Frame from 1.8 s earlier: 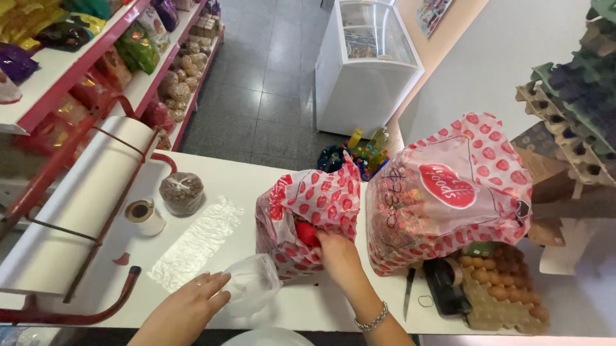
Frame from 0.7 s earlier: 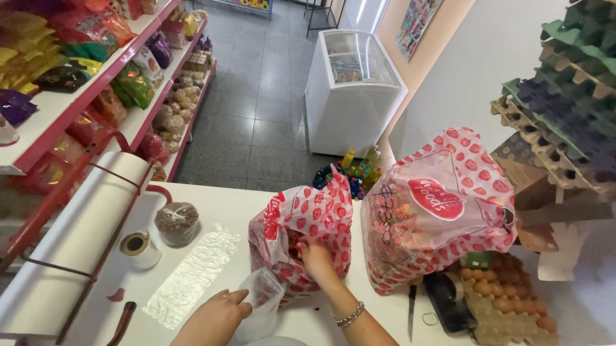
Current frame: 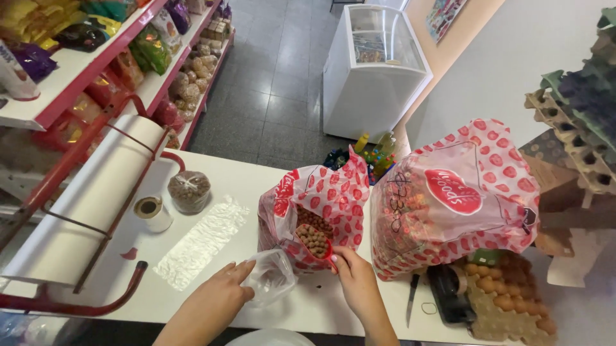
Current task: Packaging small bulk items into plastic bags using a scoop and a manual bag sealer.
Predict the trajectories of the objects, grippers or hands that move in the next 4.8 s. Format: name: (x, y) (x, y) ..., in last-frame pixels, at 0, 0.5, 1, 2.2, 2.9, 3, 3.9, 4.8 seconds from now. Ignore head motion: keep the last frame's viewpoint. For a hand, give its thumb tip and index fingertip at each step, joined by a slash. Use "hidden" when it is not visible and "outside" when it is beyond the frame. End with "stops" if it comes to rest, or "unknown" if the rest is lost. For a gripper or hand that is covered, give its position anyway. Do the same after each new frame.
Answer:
red plastic scoop: (316, 243) (269, 275) (326, 236) (315, 231) (271, 285) (265, 282) (327, 238) (316, 233)
small clear plastic bag: (269, 278) (259, 285) (257, 288) (254, 292) (246, 290) (250, 287) (247, 291) hidden
left hand: (239, 302)/(242, 300) (246, 302)/(251, 296) (246, 270)/(256, 264) (263, 242)/(246, 214) (237, 291)/(228, 272) (235, 296)/(233, 270) (273, 240)/(268, 209) (292, 257)/(306, 240)
right hand: (336, 258)/(327, 253) (286, 294)/(274, 274) (345, 254)/(341, 233) (333, 246)/(329, 235) (290, 293)/(283, 286) (277, 291)/(273, 283) (342, 266)/(344, 245) (326, 242)/(315, 235)

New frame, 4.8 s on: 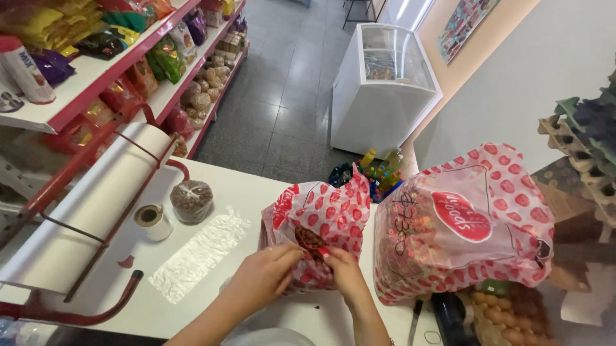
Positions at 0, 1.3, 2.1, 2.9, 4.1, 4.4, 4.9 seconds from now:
red plastic scoop: (316, 248) (278, 291) (332, 269) (311, 251) (250, 295) (281, 275) (250, 275)
small clear plastic bag: hidden (241, 297) (241, 301) (240, 312) (240, 300) (239, 305) (236, 305)
left hand: (288, 273)/(303, 256) (227, 300)/(234, 290) (232, 290)/(240, 271) (254, 275)/(249, 234) (224, 305)/(234, 284) (221, 301)/(229, 288) (213, 297)/(222, 280)
right hand: (325, 258)/(315, 250) (300, 314)/(285, 309) (349, 298)/(348, 278) (321, 257)/(317, 252) (270, 311)/(266, 297) (284, 308)/(299, 306) (263, 298)/(268, 296)

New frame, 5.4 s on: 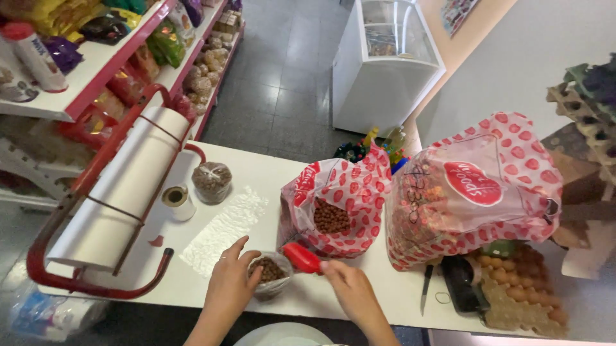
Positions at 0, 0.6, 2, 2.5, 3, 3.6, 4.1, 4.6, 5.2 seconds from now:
red plastic scoop: (302, 258) hidden (320, 249) (280, 271) (307, 242) (284, 256) (338, 218) (319, 217) (335, 223)
left hand: (260, 268)/(259, 256) (302, 191)/(304, 177) (241, 267)/(250, 251) (254, 280)/(262, 255) (253, 276)/(259, 252) (257, 279)/(262, 251) (289, 229)/(284, 199) (296, 240)/(282, 199) (267, 265)/(275, 253)
right hand: (324, 265)/(320, 275) (323, 215)/(332, 220) (339, 261)/(343, 274) (289, 272)/(297, 275) (327, 257)/(331, 256) (296, 272)/(304, 278) (349, 221)/(349, 224) (313, 217)/(317, 217) (346, 238)/(346, 236)

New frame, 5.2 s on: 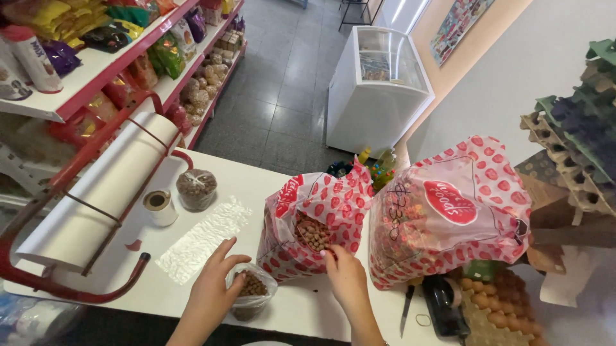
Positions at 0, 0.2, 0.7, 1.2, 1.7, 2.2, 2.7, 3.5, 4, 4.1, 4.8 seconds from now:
red plastic scoop: (315, 236) (309, 257) (263, 280) (307, 265) (306, 228) (314, 235) (312, 251) (269, 274) (257, 261) (261, 259) (325, 249)
left hand: (242, 275)/(251, 263) (235, 287)/(240, 277) (236, 299)/(242, 271) (232, 277)/(234, 262) (286, 250)/(281, 226) (248, 258)/(247, 236) (239, 281)/(243, 276) (231, 292)/(239, 266) (236, 285)/(247, 270) (240, 285)/(251, 265) (251, 246)/(253, 231)
right hand: (325, 251)/(326, 250) (322, 270)/(321, 267) (282, 294)/(278, 287) (327, 290)/(325, 263) (302, 231)/(306, 232) (320, 240)/(317, 237) (324, 266)/(318, 272) (306, 290)/(293, 269) (274, 278)/(280, 285) (278, 281)/(282, 285) (343, 265)/(340, 265)

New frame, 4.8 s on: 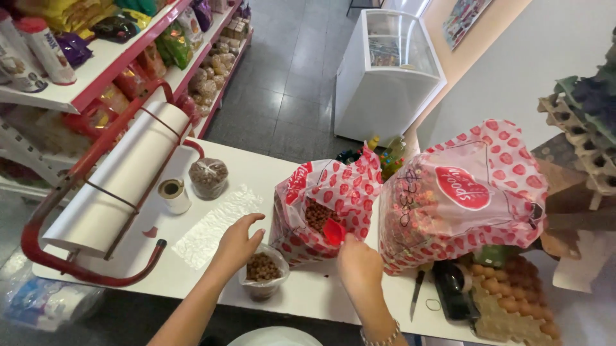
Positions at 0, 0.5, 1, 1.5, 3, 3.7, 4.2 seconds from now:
red plastic scoop: (334, 233) (314, 215) (323, 220) (312, 243) (334, 249) (337, 258) (344, 259)
small brown cereal ball: hidden hidden hidden hidden (225, 221) (225, 221) (254, 228)
left hand: (262, 230)/(263, 216) (291, 233)/(286, 202) (253, 246)/(257, 226) (254, 270)/(252, 251) (208, 250)/(212, 240) (211, 230)/(212, 226) (257, 232)/(259, 225)
right hand: (352, 248)/(349, 248) (315, 213)/(312, 215) (335, 233)/(333, 244) (332, 258)/(323, 262) (353, 279)/(349, 265) (356, 288)/(351, 275) (362, 289)/(357, 278)

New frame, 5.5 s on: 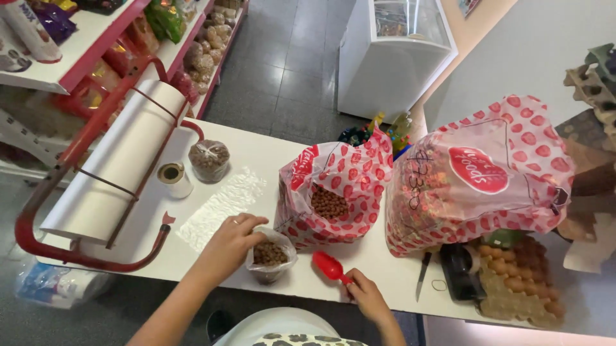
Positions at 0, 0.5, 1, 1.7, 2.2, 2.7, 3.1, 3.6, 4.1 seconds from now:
red plastic scoop: (329, 266) (268, 250) (262, 256) (287, 222) (284, 224) (286, 226) (332, 268) (343, 259) (343, 259)
small clear plastic bag: (270, 257) (261, 260) (247, 255) (258, 261) stops
left hand: (244, 243)/(264, 239) (236, 236)/(234, 240) (227, 254)/(226, 253) (236, 250)/(236, 255) (237, 242)/(229, 249) (238, 242)/(233, 249) (237, 247)/(232, 261) (235, 251)/(228, 263) (230, 244)/(233, 254)
right hand: (348, 284)/(345, 285) (289, 262)/(278, 257) (280, 265)/(285, 259) (286, 240)/(287, 251) (275, 249)/(283, 248) (279, 253)/(286, 249) (344, 286)/(347, 277) (275, 272)/(281, 241) (269, 294)/(277, 289)

